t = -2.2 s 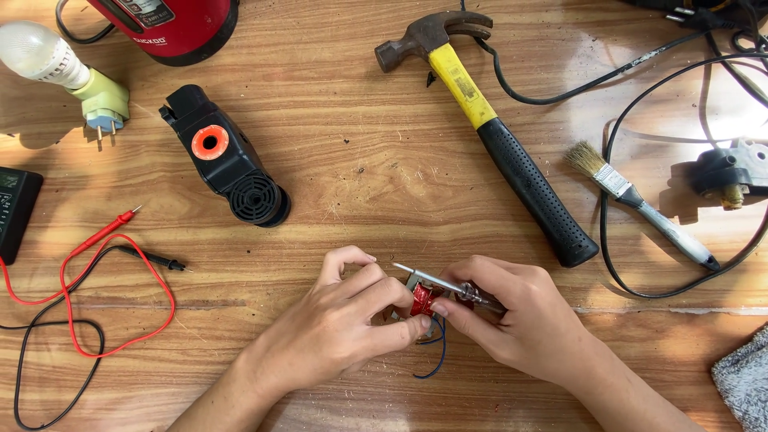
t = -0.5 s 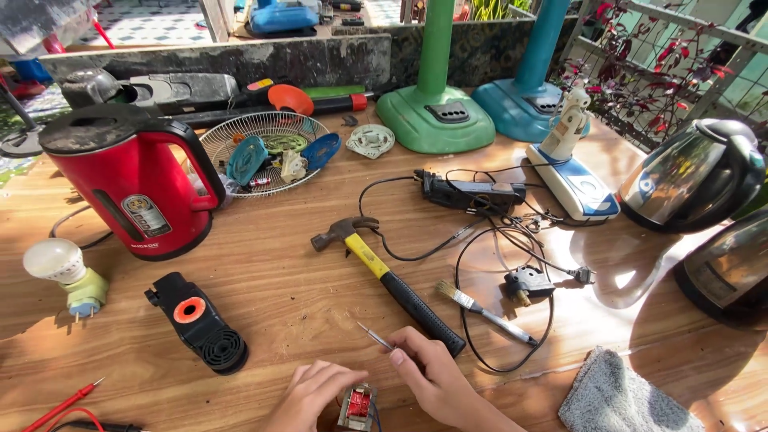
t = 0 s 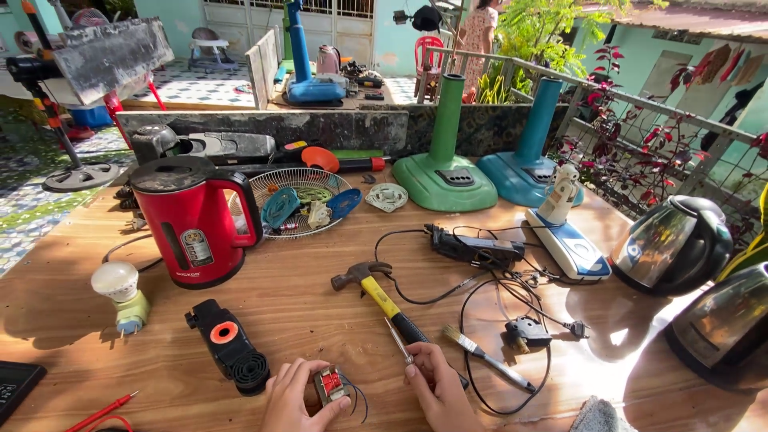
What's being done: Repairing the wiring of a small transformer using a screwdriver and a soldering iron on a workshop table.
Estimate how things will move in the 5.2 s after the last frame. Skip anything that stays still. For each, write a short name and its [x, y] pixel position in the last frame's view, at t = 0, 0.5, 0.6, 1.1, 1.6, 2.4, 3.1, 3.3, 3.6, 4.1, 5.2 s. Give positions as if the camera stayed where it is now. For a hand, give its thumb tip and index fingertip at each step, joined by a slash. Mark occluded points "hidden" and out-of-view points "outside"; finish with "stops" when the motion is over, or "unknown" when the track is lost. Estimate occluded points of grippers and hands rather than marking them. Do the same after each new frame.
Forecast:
clear-handled tester screwdriver: [404, 352] [398, 371] [409, 368] [395, 379] [408, 412] [337, 382] [352, 389] [350, 379] [398, 356] [356, 390] [370, 376]
left hand: [350, 396]/[332, 370] [346, 406]/[320, 346] [346, 405]/[318, 345] [349, 408]/[317, 340] [375, 425]/[373, 395] [357, 403]/[365, 407] [271, 353]/[299, 341] [340, 409]/[318, 347] [335, 417]/[304, 326] [334, 417]/[299, 321] [330, 418]/[297, 321]
right hand: [411, 367]/[406, 353] [398, 378]/[401, 373] [405, 380]/[407, 368] [397, 393]/[393, 373] [396, 421]/[408, 412] [356, 427]/outside [384, 420]/outside [374, 418]/outside [408, 391]/[397, 431] [396, 426]/outside [388, 417]/outside

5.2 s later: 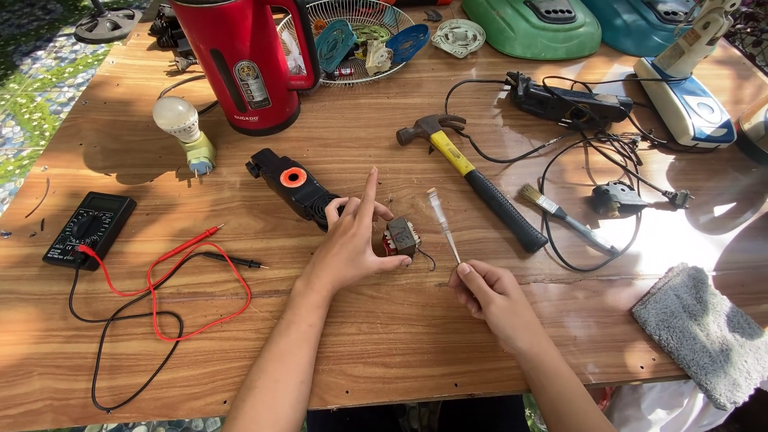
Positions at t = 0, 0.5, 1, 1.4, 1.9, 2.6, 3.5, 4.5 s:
small transformer with red winding: [401, 236] [402, 241] [410, 249] [411, 246] [409, 232] [409, 232] [398, 233] [396, 230]
clear-handled tester screwdriver: [446, 230] [431, 238] [436, 253] [437, 257] [405, 209] [431, 236] [443, 222] [451, 205]
left hand: [406, 264]/[372, 171] [414, 274]/[362, 169] [416, 278]/[360, 164] [421, 263]/[383, 170] [425, 233]/[431, 227] [438, 247]/[456, 235] [412, 260]/[399, 217] [415, 259]/[399, 225]
right hand: [464, 268]/[454, 287] [459, 266]/[455, 297] [468, 282]/[475, 315] [475, 281]/[476, 312] [495, 256]/[473, 246] [456, 273]/[472, 262] [453, 207]/[456, 205] [457, 194]/[452, 200]

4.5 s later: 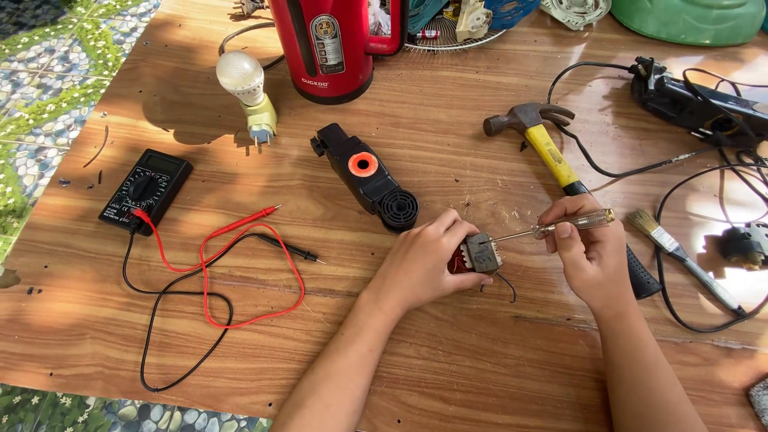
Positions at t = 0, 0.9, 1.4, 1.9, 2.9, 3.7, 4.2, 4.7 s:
small transformer with red winding: [478, 254] [498, 268] [498, 270] [497, 271] [495, 266] stops
left hand: [490, 286]/[474, 240] [501, 300]/[479, 226] [499, 299]/[477, 219] [496, 300]/[481, 216] [494, 295]/[479, 216] stops
right hand: [561, 220]/[546, 222] [559, 218]/[544, 232] [550, 222]/[543, 237] [566, 218]/[552, 241] [548, 224]/[539, 226] [562, 220]/[548, 231] [551, 227]/[543, 235] [551, 225]/[542, 235]

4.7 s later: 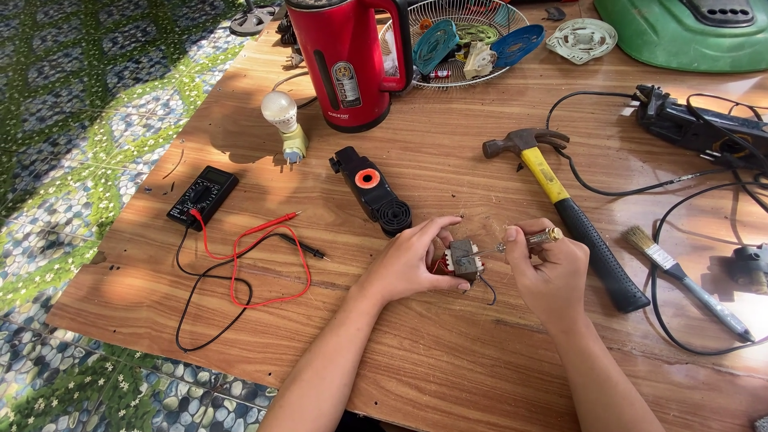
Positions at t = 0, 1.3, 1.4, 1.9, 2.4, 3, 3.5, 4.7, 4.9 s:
left hand: [466, 289]/[460, 222] [466, 290]/[460, 221] [465, 288]/[460, 221] [465, 288]/[460, 222] [465, 289]/[459, 222] [465, 300]/[464, 227] [463, 303]/[463, 227] [471, 301]/[461, 230] [472, 305]/[462, 234]
right hand: [516, 227]/[508, 236] [506, 226]/[499, 234] [516, 224]/[509, 232] [518, 226]/[509, 234] [523, 224]/[513, 232] [501, 240]/[498, 252] [521, 236]/[517, 264] [492, 243]/[490, 253] [517, 236]/[505, 254]

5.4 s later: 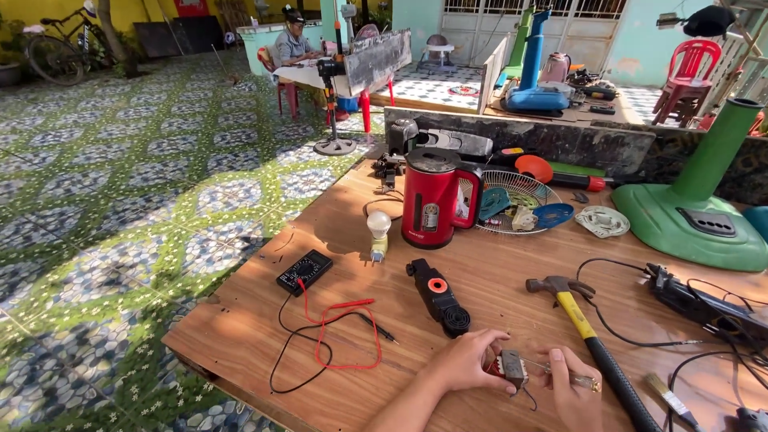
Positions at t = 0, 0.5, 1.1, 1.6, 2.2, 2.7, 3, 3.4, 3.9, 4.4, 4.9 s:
clear-handled tester screwdriver: [563, 374] [552, 372] [554, 369] [542, 370] [551, 367] [548, 368] [550, 360] [555, 361] [567, 367] [554, 364] [557, 358]
right hand: [557, 350]/[536, 352] [534, 350]/[541, 381] [542, 344]/[564, 377] [526, 345]/[552, 377] [539, 342]/[541, 370] [529, 342]/[534, 366] [535, 339]/[543, 367] [540, 339]/[548, 368] [548, 337]/[546, 366] [534, 337]/[536, 365] [541, 334]/[532, 356]

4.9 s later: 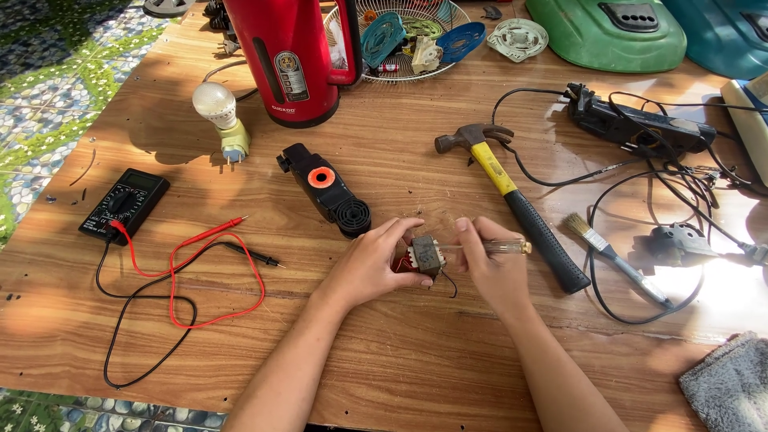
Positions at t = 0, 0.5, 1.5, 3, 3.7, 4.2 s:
right hand: [459, 222]/[451, 252] [445, 238]/[446, 269] [462, 222]/[459, 251] [453, 239]/[450, 270] [468, 220]/[461, 243] [454, 239]/[449, 270]

